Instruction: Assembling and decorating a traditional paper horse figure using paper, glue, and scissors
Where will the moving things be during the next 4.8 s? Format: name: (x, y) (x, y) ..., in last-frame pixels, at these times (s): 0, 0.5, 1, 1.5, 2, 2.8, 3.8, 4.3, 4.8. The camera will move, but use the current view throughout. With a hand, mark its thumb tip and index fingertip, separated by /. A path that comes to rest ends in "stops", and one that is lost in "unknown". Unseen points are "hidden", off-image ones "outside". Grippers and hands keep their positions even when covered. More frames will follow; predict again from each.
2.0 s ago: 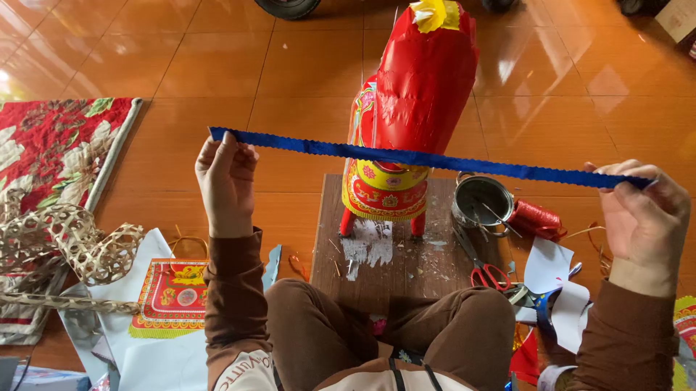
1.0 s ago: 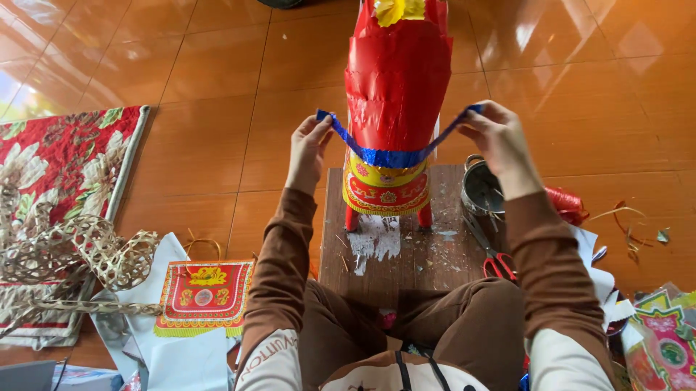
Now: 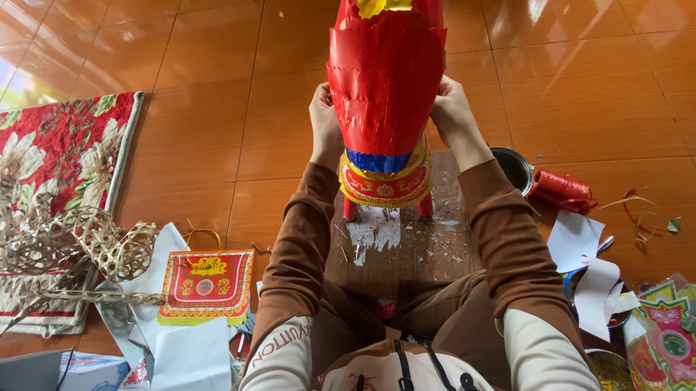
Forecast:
blue foil strip: (377, 162) (388, 163) (405, 152) stops
bunch of thin white paper strips: hidden hidden hidden (242, 317) (249, 320) (241, 373) (400, 289) (399, 294) (473, 241)
bunch of thin white paper strips: hidden hidden hidden hidden hidden (205, 338) (253, 309) (264, 303) (275, 297)
left hand: (349, 92)/(344, 83) (344, 109)/(361, 92) (271, 227)/(276, 221) (213, 366)/(212, 367) (261, 327)/(256, 334) (294, 323)/(294, 307) (257, 311)/(255, 312) (265, 283)/(256, 292) (257, 284)/(257, 287)
right hand: (410, 94)/(412, 88) (436, 122)/(412, 108) (466, 224)/(457, 222) (487, 264)/(482, 262) (488, 271)/(487, 267) (387, 296)/(383, 295) (423, 276)/(424, 267) (420, 288)/(423, 281) (479, 211)/(478, 202)

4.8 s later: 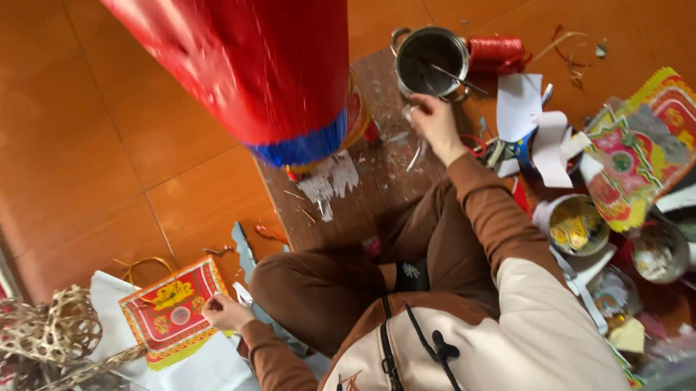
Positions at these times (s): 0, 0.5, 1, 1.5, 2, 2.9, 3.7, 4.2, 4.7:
bunch of thin white paper strips: (416, 150) (417, 125) (418, 99) (379, 187) (368, 209) (340, 156) (339, 138) (334, 137) (337, 207)
bunch of thin white paper strips: (239, 293) (228, 284) (276, 240) (353, 213) (342, 222) (285, 193) (297, 176) (281, 165) (264, 228)
left hand: (211, 294)/(213, 296) (186, 296)/(184, 301) (276, 233)/(270, 228) (355, 213)/(345, 191) (343, 222)/(337, 203) (232, 171)/(206, 143) (241, 171)/(207, 134) (230, 172)/(194, 133) (214, 175)/(180, 137)
right hand: (413, 111)/(409, 99) (403, 80)/(406, 83) (408, 85)/(401, 75) (379, 169)/(366, 173) (361, 208)/(337, 216) (349, 127)/(323, 104) (320, 100)/(323, 86) (326, 105)/(315, 97) (331, 121)/(325, 107)

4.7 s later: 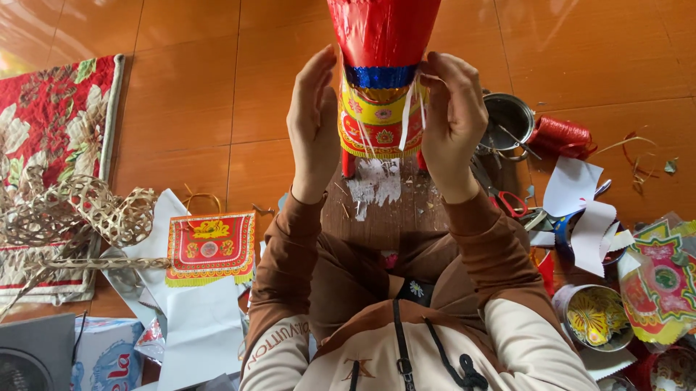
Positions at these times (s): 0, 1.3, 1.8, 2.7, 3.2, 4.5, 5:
small round paper ornament: hidden hidden outside (507, 329) (428, 270) hidden hidden
left hand: (332, 97)/(330, 56) (462, 342)/(478, 332) (446, 340)/(463, 339) (476, 323)/(486, 322) (426, 268)/(431, 260) (339, 256)/(339, 254) (344, 256)/(347, 249)
right hand: (426, 79)/(428, 57) outside outside (662, 371)/(667, 370) (433, 271)/(431, 262) (471, 138)/(471, 136) (469, 152)/(463, 150)

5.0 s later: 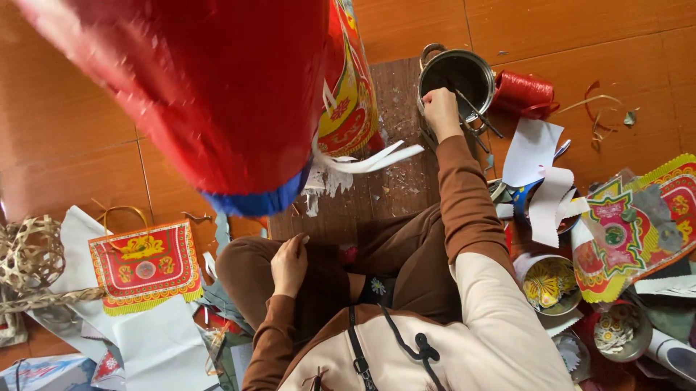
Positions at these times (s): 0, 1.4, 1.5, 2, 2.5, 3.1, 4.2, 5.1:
small round paper ornament: hidden (341, 198) (330, 196) (197, 96) (220, 111) (225, 109) hidden hidden
small round paper ornament: hidden (350, 197) (355, 215) (391, 68) (347, 124) (346, 120) hidden hidden
left hand: (304, 242)/(306, 234) (339, 200)/(338, 188) (328, 203)/(325, 191) (223, 135)/(180, 95) (242, 144)/(209, 105) (249, 146)/(215, 107) (407, 264)/(418, 251) (431, 311)/(453, 298)
right hand: (428, 101)/(421, 100) (352, 207)/(342, 205) (360, 210)/(354, 211) (393, 65)/(401, 56) (349, 118)/(344, 114) (348, 114)/(350, 100) (538, 270)/(537, 266) (537, 226)/(538, 225)

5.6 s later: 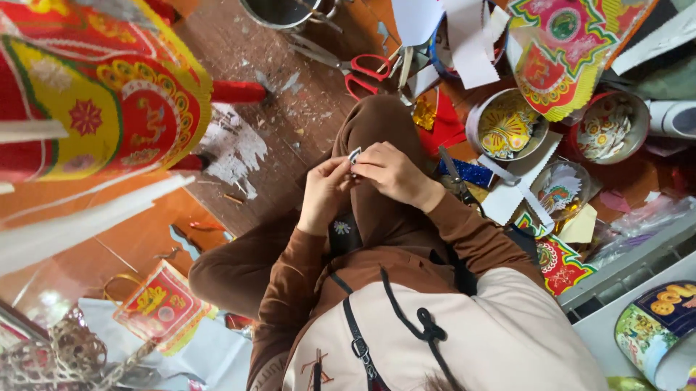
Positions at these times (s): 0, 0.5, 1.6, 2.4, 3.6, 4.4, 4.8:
paper eye cutout: (355, 156) (283, 161) hidden hidden hidden hidden hidden
paper eye cutout: (357, 159) (308, 137) hidden hidden hidden hidden hidden
white jagged paper cutout: (559, 187) hidden hidden hidden hidden hidden (549, 172)
left hand: (348, 161)/(352, 158) (294, 160)/(290, 154) unknown
right hand: (360, 163)/(351, 170) (315, 138)/(315, 129) unknown

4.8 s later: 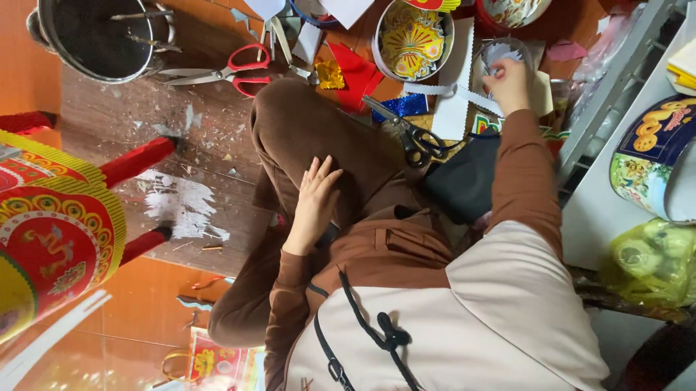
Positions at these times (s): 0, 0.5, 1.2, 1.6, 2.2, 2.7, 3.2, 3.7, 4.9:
white jagged paper cutout: (499, 59) (462, 41) (295, 124) (275, 183) (239, 222) (222, 331) outside hidden hidden
left hand: (336, 194)/(340, 173) (340, 186)/(342, 167) (261, 155)/(257, 154) (265, 172)/(243, 169) (232, 220)/(210, 214) (210, 301)/(159, 262) outside unknown
right hand: (485, 77)/(489, 65) (465, 45)/(466, 24) (292, 110)/(289, 106) (241, 44)/(231, 40) (181, 32)/(165, 19) (227, 327)/(197, 356) outside unknown

